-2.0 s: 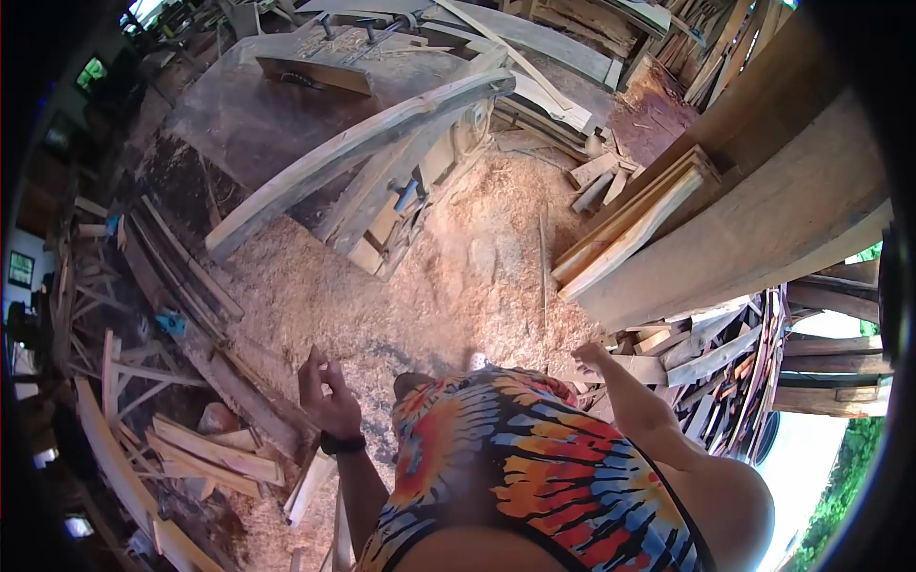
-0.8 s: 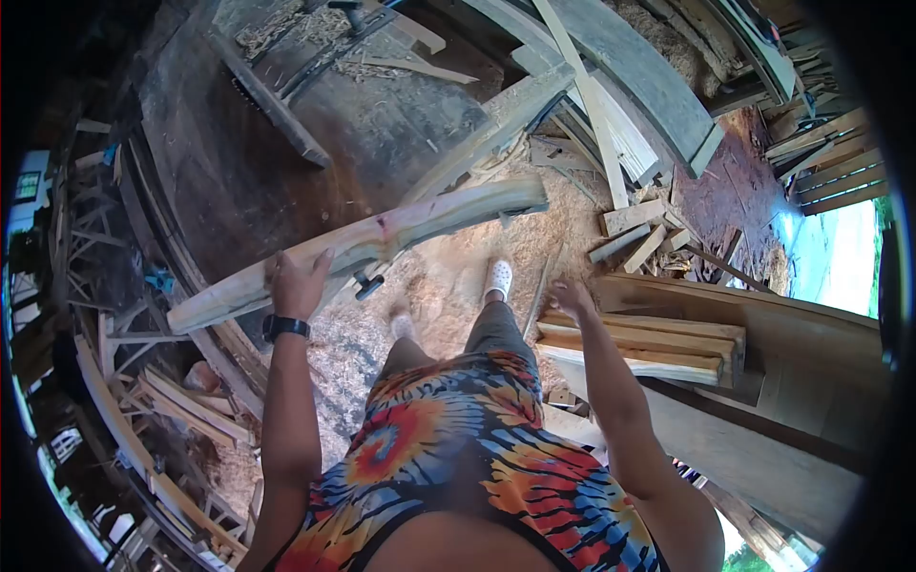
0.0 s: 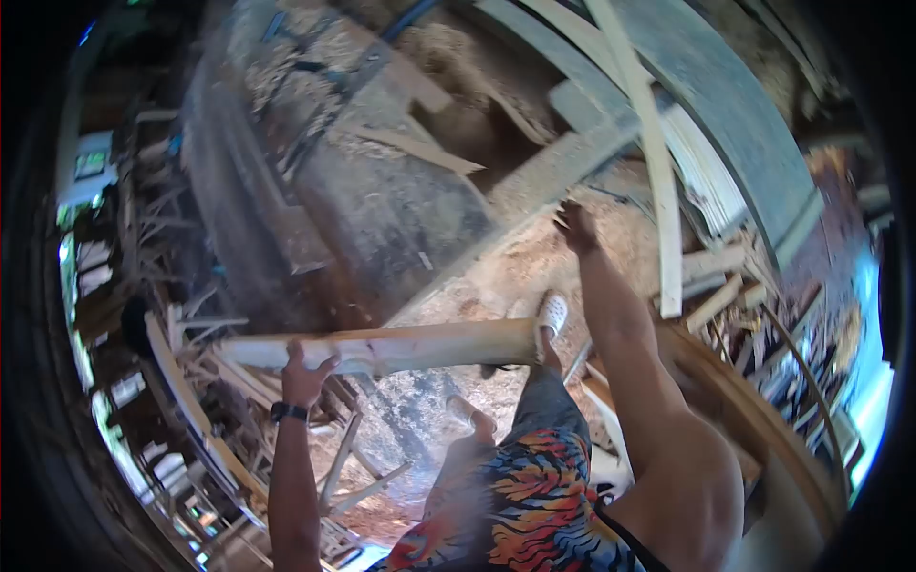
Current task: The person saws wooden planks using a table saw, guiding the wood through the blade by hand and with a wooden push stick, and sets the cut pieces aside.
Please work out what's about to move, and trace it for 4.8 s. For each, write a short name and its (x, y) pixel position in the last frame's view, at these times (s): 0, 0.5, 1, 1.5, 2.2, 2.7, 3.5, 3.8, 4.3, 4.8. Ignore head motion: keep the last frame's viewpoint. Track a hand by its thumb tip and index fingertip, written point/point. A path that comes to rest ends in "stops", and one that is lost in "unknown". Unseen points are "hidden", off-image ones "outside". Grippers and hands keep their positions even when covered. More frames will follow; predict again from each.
long rough-edged wooden plank: (379, 349) (357, 348) (340, 343) (338, 352) (395, 396) (406, 418) (396, 406) (394, 405) (386, 400) (380, 387)
left hand: (336, 360)/(297, 343) (342, 360)/(293, 345) (342, 360)/(296, 347) (330, 400)/(311, 384) (383, 432)/(400, 418) (391, 427)/(410, 412) (374, 421)/(397, 403) (356, 383)/(335, 363) (351, 373)/(332, 349) (342, 356)/(324, 332)
right hand: (565, 202)/(562, 197) (565, 199)/(566, 197) (555, 280)/(530, 293) (539, 411)/(544, 411) (513, 525)/(531, 506) (509, 543)/(523, 526) (506, 542)/(517, 532) (505, 540)/(515, 522) (493, 544)/(505, 521) (489, 534)/(503, 509)

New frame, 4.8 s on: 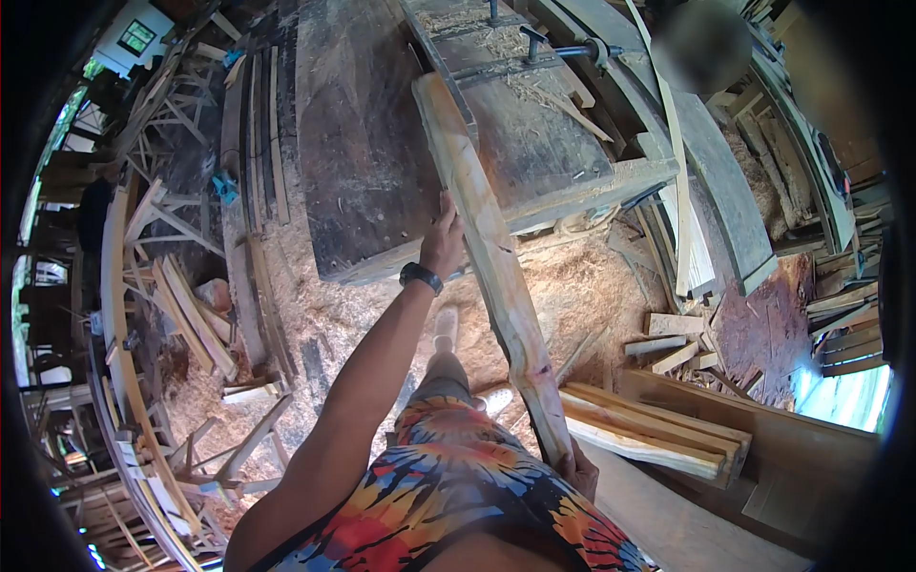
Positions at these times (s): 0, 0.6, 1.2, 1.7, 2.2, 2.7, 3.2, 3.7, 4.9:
long rough-edged wooden plank: (491, 255) (476, 252) (473, 242) (477, 220) (476, 211) (472, 196) (470, 183) (471, 174) (469, 153)
left hand: (459, 217)/(447, 192) (455, 202)/(446, 183) (454, 194)/(446, 173) (445, 185)/(436, 162) (441, 171)/(433, 150) (435, 156)/(427, 137) (429, 139)/(421, 122) (424, 124)/(416, 108) (416, 99)/(410, 87)
right hand: (569, 450)/(568, 433) (567, 437)/(567, 422) (564, 425)/(567, 409) (558, 410)/(557, 401) (554, 394)/(553, 385) (547, 366)/(542, 358) (541, 349)/(541, 344) (532, 320)/(529, 322) (518, 280)/(520, 278)

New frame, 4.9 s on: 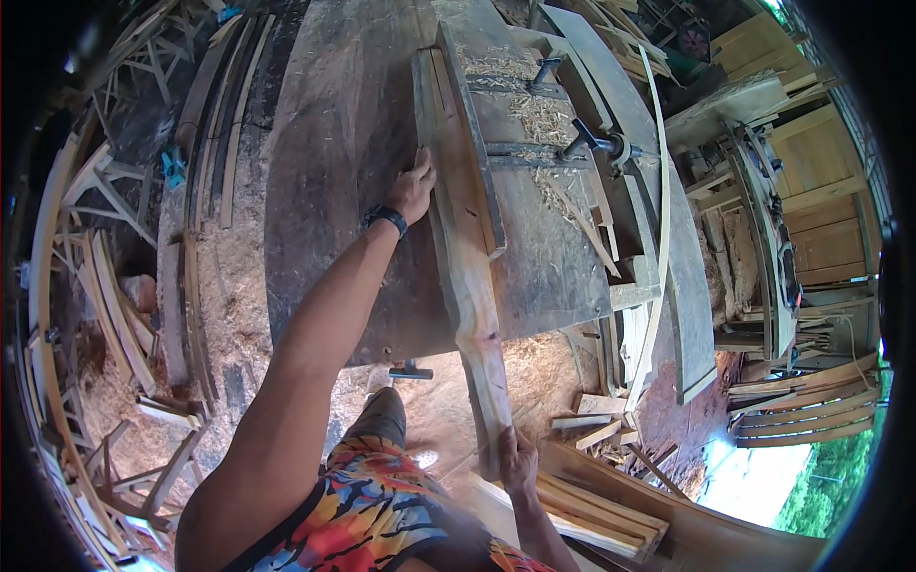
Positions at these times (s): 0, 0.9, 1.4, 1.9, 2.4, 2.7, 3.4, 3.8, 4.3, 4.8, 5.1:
long rough-edged wooden plank: (461, 236) (462, 226) (458, 226) (460, 230) (459, 199) (388, 297) (272, 314) stops
flat wooden push stick: hidden hidden hidden hidden hidden hidden (105, 539) (105, 539) (105, 539) (152, 509) outside
left hand: (431, 171)/(426, 149) (424, 170)/(430, 161) (435, 172)/(436, 154) (446, 185)/(423, 158) (445, 194)/(411, 182) (354, 334)/(335, 305) (204, 550)/(203, 548) (131, 547)/(138, 540) (116, 541)/(117, 537) (162, 538)/(166, 534) (303, 565)/(311, 546)
right hand: (509, 429)/(505, 417) (511, 414)/(499, 421) (516, 415)/(503, 419) (513, 413)/(505, 434) (502, 411)/(495, 415) (508, 447)/(510, 453) (290, 533)/(293, 517) (197, 505)/(202, 491) (223, 475)/(234, 463) (161, 558)/(156, 532) outside/(388, 566)

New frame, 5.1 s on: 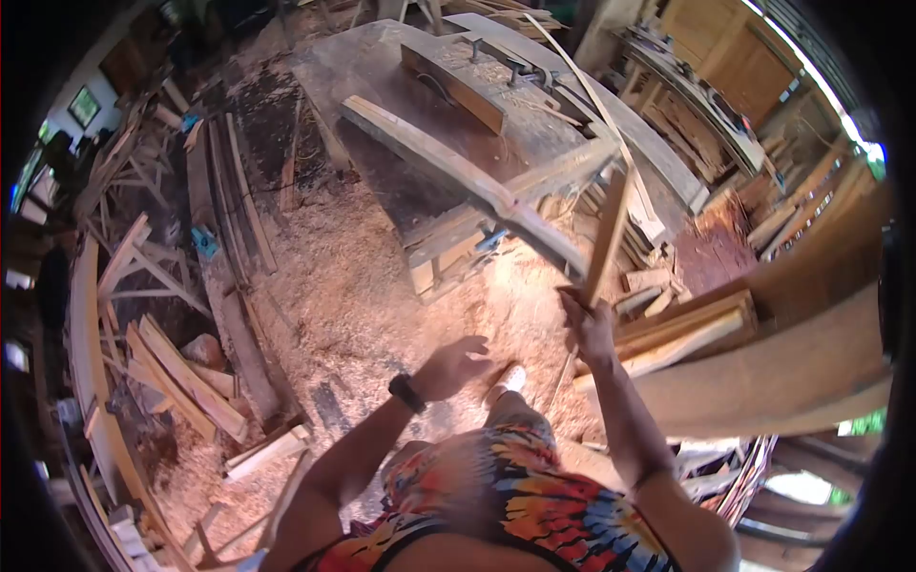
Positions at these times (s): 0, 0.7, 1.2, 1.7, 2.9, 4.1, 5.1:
long rough-edged wooden plank: (472, 179) (481, 207) (532, 226) (551, 213) (539, 195) (507, 157) (483, 136)
flat wooden push stick: (600, 257) (624, 251) (671, 339) (681, 323) (664, 283) (633, 230) (599, 196)
left hand: (485, 362)/(484, 342) (454, 187)/(457, 203) (511, 215)/(522, 221) (541, 207)/(530, 210) (521, 180)/(512, 185) (490, 145)/(478, 143) (463, 118)/(449, 120)
right hand: (561, 300)/(557, 297) (597, 298)/(591, 296) (645, 372)/(653, 357) (657, 352)/(650, 350) (649, 302)/(638, 309) (615, 253)/(606, 260) (583, 217)/(575, 227)

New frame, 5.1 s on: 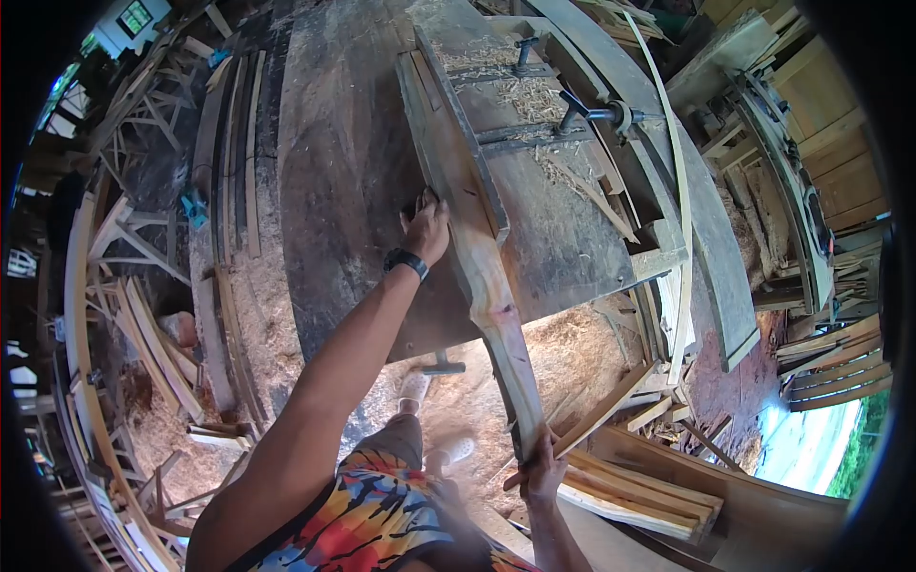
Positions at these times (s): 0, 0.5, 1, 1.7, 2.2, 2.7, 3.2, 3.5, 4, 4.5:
long rough-edged wooden plank: (469, 236) (464, 221) (459, 203) (450, 169) (450, 172) (451, 170) (447, 160) (437, 139) (433, 117) (432, 120)
flat wooden push stick: (584, 425) (584, 409) (577, 383) (563, 322) (556, 312) (559, 326) (545, 311) (536, 282) (522, 233) (518, 209)
small wood scrap: hidden hidden hidden (466, 299) (466, 299) (466, 299) (466, 299) (466, 299) (466, 299) (461, 270)
left hand: (444, 201)/(430, 189) (438, 188)/(426, 177) (432, 166)/(420, 158) (420, 126)/(411, 123) (419, 121)/(415, 121) (453, 212)/(442, 197) (450, 204)/(438, 190) (442, 183)/(434, 170) (431, 149)/(428, 143) (439, 173)/(435, 157)
right hand: (549, 433)/(537, 431) (544, 419)/(534, 416) (536, 391)/(527, 396) (522, 329)/(514, 338) (519, 315)/(510, 325) (520, 337)/(513, 343) (505, 326)/(499, 332) (497, 296)/(491, 303) (484, 245)/(479, 254) (470, 227)/(469, 235)

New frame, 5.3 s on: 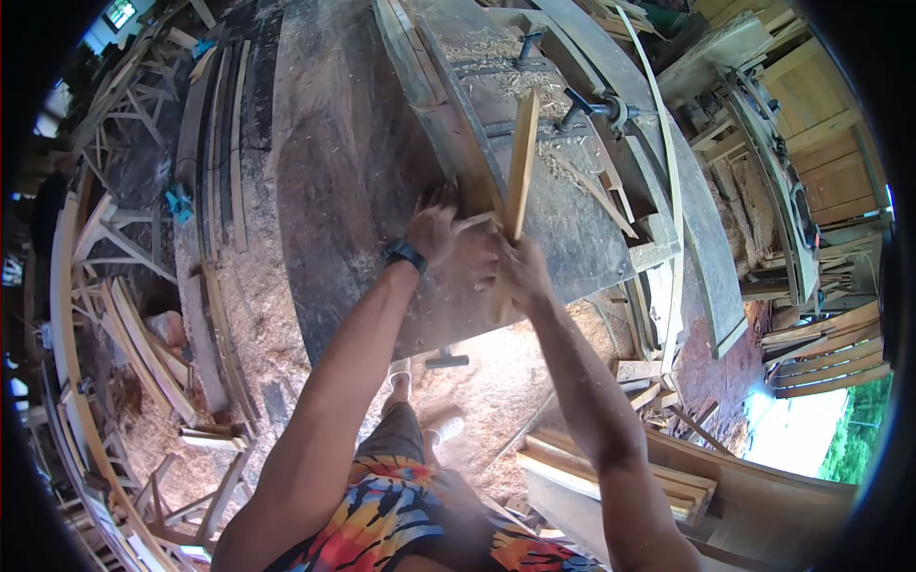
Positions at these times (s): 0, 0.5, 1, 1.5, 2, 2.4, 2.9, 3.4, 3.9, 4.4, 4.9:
long rough-edged wooden plank: (437, 107) (440, 115) (429, 105) (423, 85) (413, 68) (406, 56) (401, 46) (396, 32) (380, 8) outside outside
flat wooden push stick: (517, 193) (533, 257) (521, 250) (509, 229) (500, 204) (491, 182) (487, 169) (480, 149) (456, 98) (384, 13) (338, 21)
small wood scrap: (472, 222) (465, 209) (459, 201) (454, 184) (448, 165) (439, 147) (435, 136) (429, 118) (409, 80) hidden hidden
left hand: (464, 219)/(454, 198) (457, 202)/(445, 200) (451, 189)/(441, 187) (445, 182)/(439, 173) (431, 168)/(432, 159) (427, 153)/(428, 145) (434, 145)/(427, 138) (426, 134)/(421, 125) (416, 104)/(414, 76) (361, 62)/(357, 46) (349, 37)/(336, 33)
right hand: (490, 229)/(486, 238) (566, 341)/(572, 291) (559, 311)/(546, 263) (546, 291)/(535, 244) (533, 260)/(521, 217) (529, 240)/(516, 196) (523, 228)/(510, 184) (512, 202)/(500, 162) (489, 135)/(480, 106) (417, 17)/(409, 15) (353, 34)/(358, 38)

